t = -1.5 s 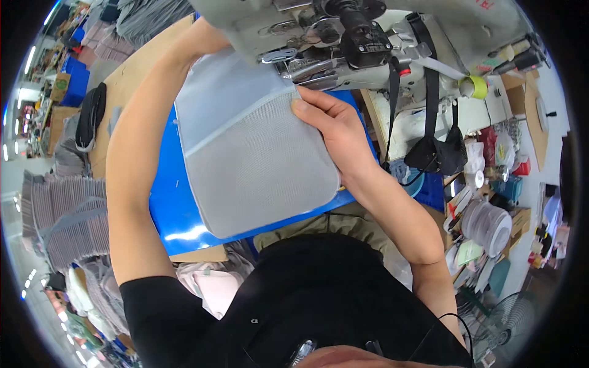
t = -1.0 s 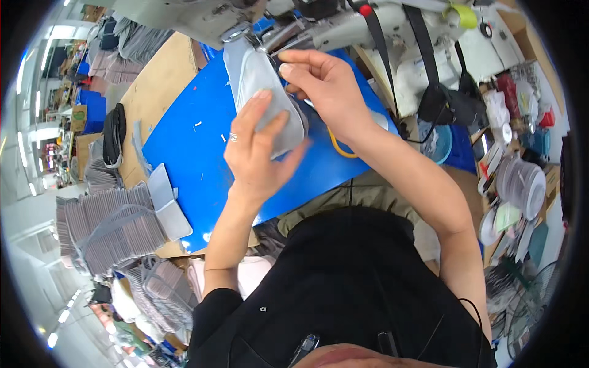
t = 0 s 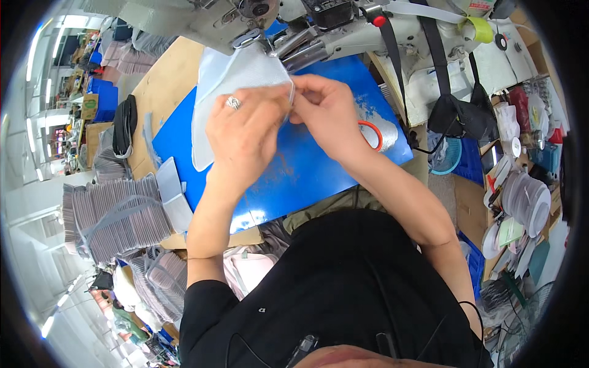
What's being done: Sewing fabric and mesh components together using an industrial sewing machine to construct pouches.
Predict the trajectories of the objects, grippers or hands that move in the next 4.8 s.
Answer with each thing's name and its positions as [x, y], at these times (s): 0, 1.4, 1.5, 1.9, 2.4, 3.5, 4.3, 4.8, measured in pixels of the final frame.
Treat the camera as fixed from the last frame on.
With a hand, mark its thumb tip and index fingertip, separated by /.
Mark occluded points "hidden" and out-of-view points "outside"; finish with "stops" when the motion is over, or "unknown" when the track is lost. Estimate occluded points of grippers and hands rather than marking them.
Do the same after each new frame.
grey and pink pouch with mesh pocket: [237, 83] [234, 77] [234, 78] [258, 105] [257, 107] [228, 89] [272, 112] [262, 102]
left hand: [280, 110]/[280, 106] [269, 127]/[289, 102] [277, 124]/[295, 104] [257, 116]/[263, 86] [195, 83]/[252, 67] [277, 106]/[278, 76] [260, 122]/[256, 110] [299, 136]/[309, 115]
right hand: [285, 93]/[279, 87] [269, 81]/[271, 75] [270, 85]/[273, 80] [278, 82]/[272, 75] [280, 84]/[276, 72] [279, 77]/[277, 68] [318, 117]/[313, 94] [307, 117]/[305, 107]

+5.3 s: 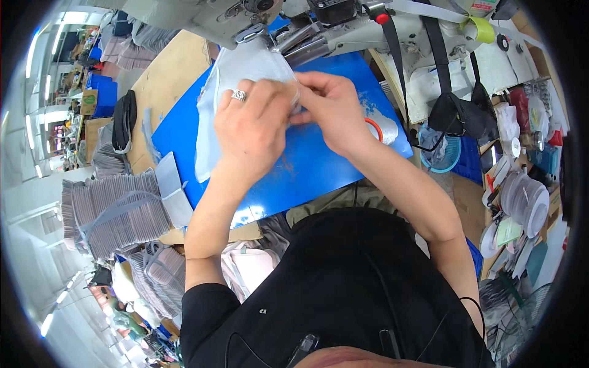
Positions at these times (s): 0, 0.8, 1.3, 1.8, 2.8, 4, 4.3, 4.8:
grey and pink pouch with mesh pocket: [239, 78] [242, 91] [251, 117] [236, 130] [254, 128] [243, 104] [224, 76] [252, 84]
left hand: [284, 108]/[292, 87] [259, 129]/[274, 102] [231, 103]/[248, 61] [216, 88]/[258, 66] [287, 83]/[281, 63] [307, 140]/[314, 118] [286, 100]/[295, 80] [229, 108]/[234, 73]
right hand: [288, 85]/[280, 81] [268, 67]/[274, 63] [278, 78]/[274, 63] [281, 78]/[275, 67] [299, 99]/[295, 82] [308, 123]/[299, 112] [284, 87]/[277, 78] [276, 69]/[274, 65]

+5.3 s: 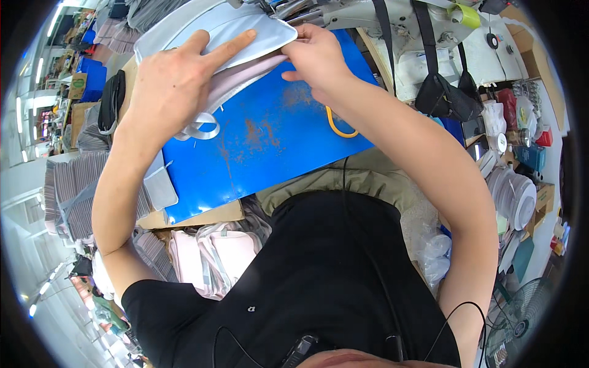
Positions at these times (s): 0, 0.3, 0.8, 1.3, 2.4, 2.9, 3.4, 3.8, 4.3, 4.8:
grey and pink pouch with mesh pocket: [225, 46] [234, 50] [235, 62] [224, 53] [210, 78] [210, 67] [267, 64] [251, 72] [261, 68] [257, 69]
left hand: [201, 64]/[252, 31] [199, 63]/[254, 36] [187, 63]/[244, 38] [190, 59]/[244, 27] [267, 80]/[271, 46] [283, 65]/[273, 38] [288, 108]/[272, 65] [264, 99]/[255, 83] [280, 98]/[272, 81] [273, 98]/[260, 79]
right hand: [275, 39]/[281, 35] [272, 48]/[276, 42] [280, 52]/[278, 42] [272, 36]/[273, 33] [290, 55]/[285, 44] [287, 45]/[281, 37] [324, 122]/[319, 99] [284, 83]/[285, 72] [310, 137]/[298, 121] [300, 138]/[302, 126]

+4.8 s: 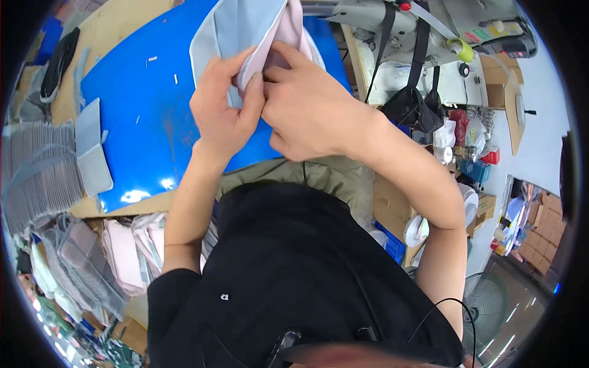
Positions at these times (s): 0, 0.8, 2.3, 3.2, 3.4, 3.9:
grey and pink pouch with mesh pocket: [250, 39] [247, 36] outside [179, 23] [173, 24] [170, 52]
left hand: [259, 75]/[254, 50] [269, 74]/[286, 65] [212, 35]/[276, 0] [226, 1]/outside [231, 3]/outside [264, 19]/[266, 0]
right hand: [278, 125]/[281, 112] [295, 69]/[290, 56] [259, 17]/[269, 12] [275, 11]/[276, 9] [274, 13]/[273, 13] [278, 8]/[274, 10]

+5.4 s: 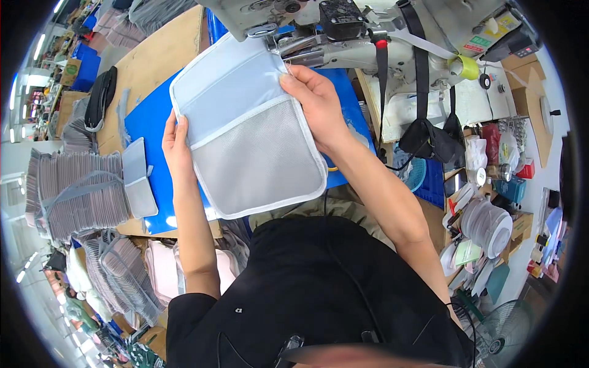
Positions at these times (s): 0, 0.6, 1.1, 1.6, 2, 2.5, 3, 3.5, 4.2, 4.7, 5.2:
grey and pink pouch with mesh pocket: [247, 124] [241, 123] [241, 126] [234, 128] [217, 98] [214, 79] [214, 98] [220, 116] [233, 116] hidden hidden
scissors with red and yellow handles: [331, 166] [331, 166] [331, 166] [331, 166] [331, 166] [331, 166] [331, 166] [301, 142] [285, 119] [320, 154] [317, 135]
pink pouch body with grey strap: hidden hidden hidden hidden hidden hidden hidden [181, 263] [181, 263] [181, 263] [206, 277]
left hand: [183, 116]/[180, 108] [170, 110]/[171, 100] [184, 144]/[176, 125] [173, 149]/[166, 122] [157, 103]/[155, 84] [154, 82]/[154, 67] [176, 125]/[163, 110] [193, 145]/[177, 132] [198, 134]/[189, 122] [230, 145]/[226, 133] [240, 267]/[231, 270]
right hand: [284, 77]/[269, 72] [345, 64]/[344, 64] [308, 152]/[305, 130] [308, 143]/[291, 126] [291, 92]/[274, 81] unknown

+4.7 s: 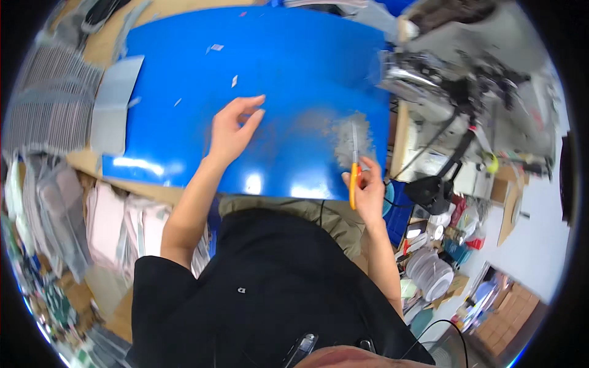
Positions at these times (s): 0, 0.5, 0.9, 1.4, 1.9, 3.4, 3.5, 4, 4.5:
scissors with red and yellow handles: [355, 167] [361, 141] [364, 145] [357, 146] stops
pink pouch body with grey strap: [147, 228] [157, 240] [159, 208] [247, 162] [251, 164] [201, 148] stops
grey mesh lining panel: [115, 106] [115, 106] [115, 106] [115, 106] [115, 95] [269, 181] stops
long grey fabric strips: [129, 28] hidden hidden hidden hidden [253, 169] [311, 190] [398, 252] [369, 230]
left hand: [262, 108]/[263, 93] [196, 239]/[185, 238] [180, 183]/[168, 175] [290, 220]/[299, 214] [115, 132]/[111, 124] [300, 189]/[314, 169] [307, 180]/[319, 153] [345, 236]/[363, 228] [345, 235]/[357, 230]
right hand: [345, 176]/[361, 160] [360, 155]/[372, 135] [365, 161]/[374, 145] [278, 127]/[278, 110] [282, 114]/[287, 111] [295, 152]/[294, 133] [366, 149]/[344, 161] [358, 251]/[396, 199] [360, 233]/[369, 227]

